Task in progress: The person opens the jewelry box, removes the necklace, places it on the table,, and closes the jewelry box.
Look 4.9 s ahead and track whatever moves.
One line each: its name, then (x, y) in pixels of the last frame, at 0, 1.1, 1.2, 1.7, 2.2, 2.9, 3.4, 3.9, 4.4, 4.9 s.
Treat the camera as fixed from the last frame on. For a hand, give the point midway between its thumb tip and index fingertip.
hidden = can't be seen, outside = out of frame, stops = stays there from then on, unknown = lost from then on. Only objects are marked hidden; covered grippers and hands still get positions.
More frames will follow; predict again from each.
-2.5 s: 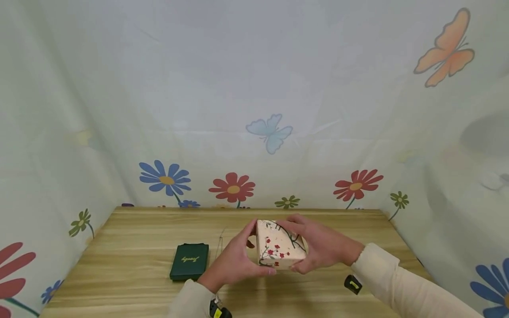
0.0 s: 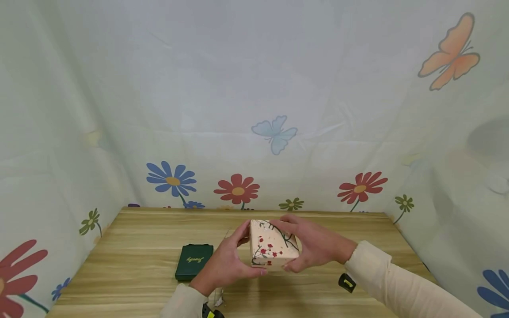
floral pink box lid: (274, 242) (283, 240) (285, 239) (290, 239) (296, 239) (303, 237) (307, 235) stops
pink jewelry box base: (269, 258) (264, 253) (264, 253) (265, 250) (266, 248) (263, 246) (263, 244) (264, 246) (264, 250) (264, 255)
left hand: (256, 239) (255, 243) (255, 242) (255, 243) (253, 242) (249, 239) (247, 239) (249, 241) (250, 246) (249, 250)
right hand: (270, 241) (278, 240) (279, 239) (285, 239) (291, 239) (298, 239) (302, 237) stops

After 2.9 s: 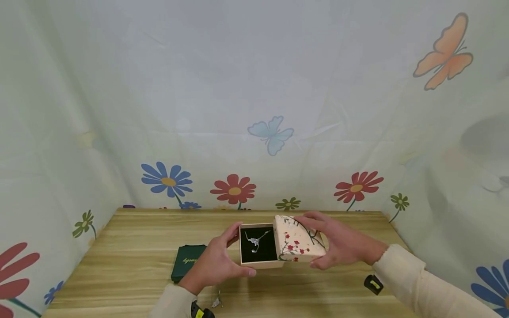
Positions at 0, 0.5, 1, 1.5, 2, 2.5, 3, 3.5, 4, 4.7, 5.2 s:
floral pink box lid: (300, 238) (304, 236) (304, 236) (305, 237) (307, 238) (307, 239) (308, 240) stops
pink jewelry box base: (260, 246) (259, 244) (261, 246) (261, 251) (261, 255) (261, 258) (260, 262) (260, 268) (259, 271) stops
black foam insert: (259, 245) (259, 243) (261, 245) (261, 250) (261, 253) (261, 257) (260, 261) (260, 267) (259, 269) stops
silver pendant necklace: (255, 242) (254, 241) (255, 243) (256, 247) (256, 251) (255, 255) (255, 259) (255, 264) (255, 266) stops
left hand: (246, 240) (244, 240) (246, 242) (247, 246) (246, 250) (245, 253) (246, 258) (247, 263) (246, 266) stops
right hand: (294, 239) (298, 237) (298, 237) (299, 239) (302, 238) (303, 239) stops

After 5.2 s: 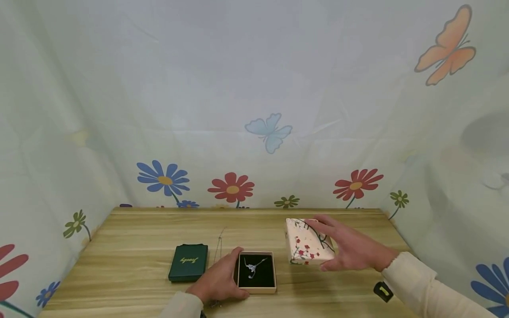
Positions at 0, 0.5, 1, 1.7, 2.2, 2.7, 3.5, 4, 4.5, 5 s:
floral pink box lid: (310, 241) (311, 242) (313, 245) (313, 249) (311, 253) (310, 260) (309, 267) stops
right hand: (303, 241) (305, 243) (308, 246) (307, 250) (305, 251) (303, 257) (302, 266) stops

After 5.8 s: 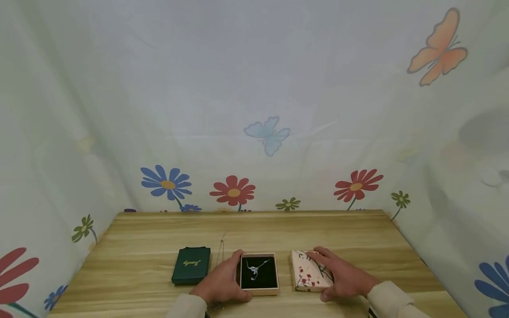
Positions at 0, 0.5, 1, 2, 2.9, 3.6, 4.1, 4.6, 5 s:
right hand: (304, 270) (301, 260) (283, 255) (247, 271) (243, 272) (246, 266) (244, 259) (245, 256) (246, 255)

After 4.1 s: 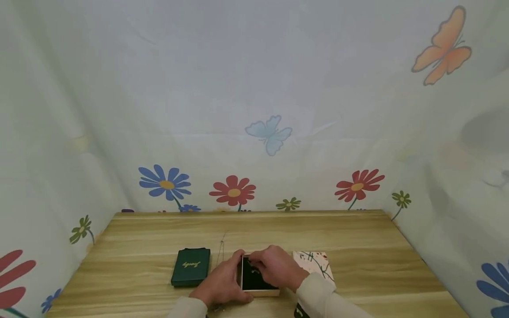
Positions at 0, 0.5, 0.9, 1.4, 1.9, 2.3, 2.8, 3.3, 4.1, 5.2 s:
right hand: (245, 260) (246, 258) (247, 256) (248, 261) (247, 267) (248, 270) (248, 269) (266, 243) (267, 255) (253, 274)

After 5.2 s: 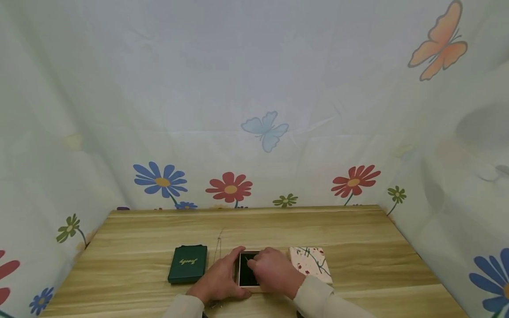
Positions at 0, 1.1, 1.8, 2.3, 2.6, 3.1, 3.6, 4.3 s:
black foam insert: (250, 271) (251, 270) (249, 270) (258, 269) (259, 268) (259, 267) (261, 261) (262, 252)
silver pendant necklace: hidden (251, 262) (248, 266) (257, 272) (257, 272) (258, 269) (260, 263) (261, 253)
left hand: (245, 265) (245, 264) (247, 264) (248, 264) (246, 264) (245, 262) (249, 264) (240, 247)
right hand: (250, 270) (249, 264) (246, 269) (259, 243) (261, 248) (262, 247) (264, 241) (265, 232)

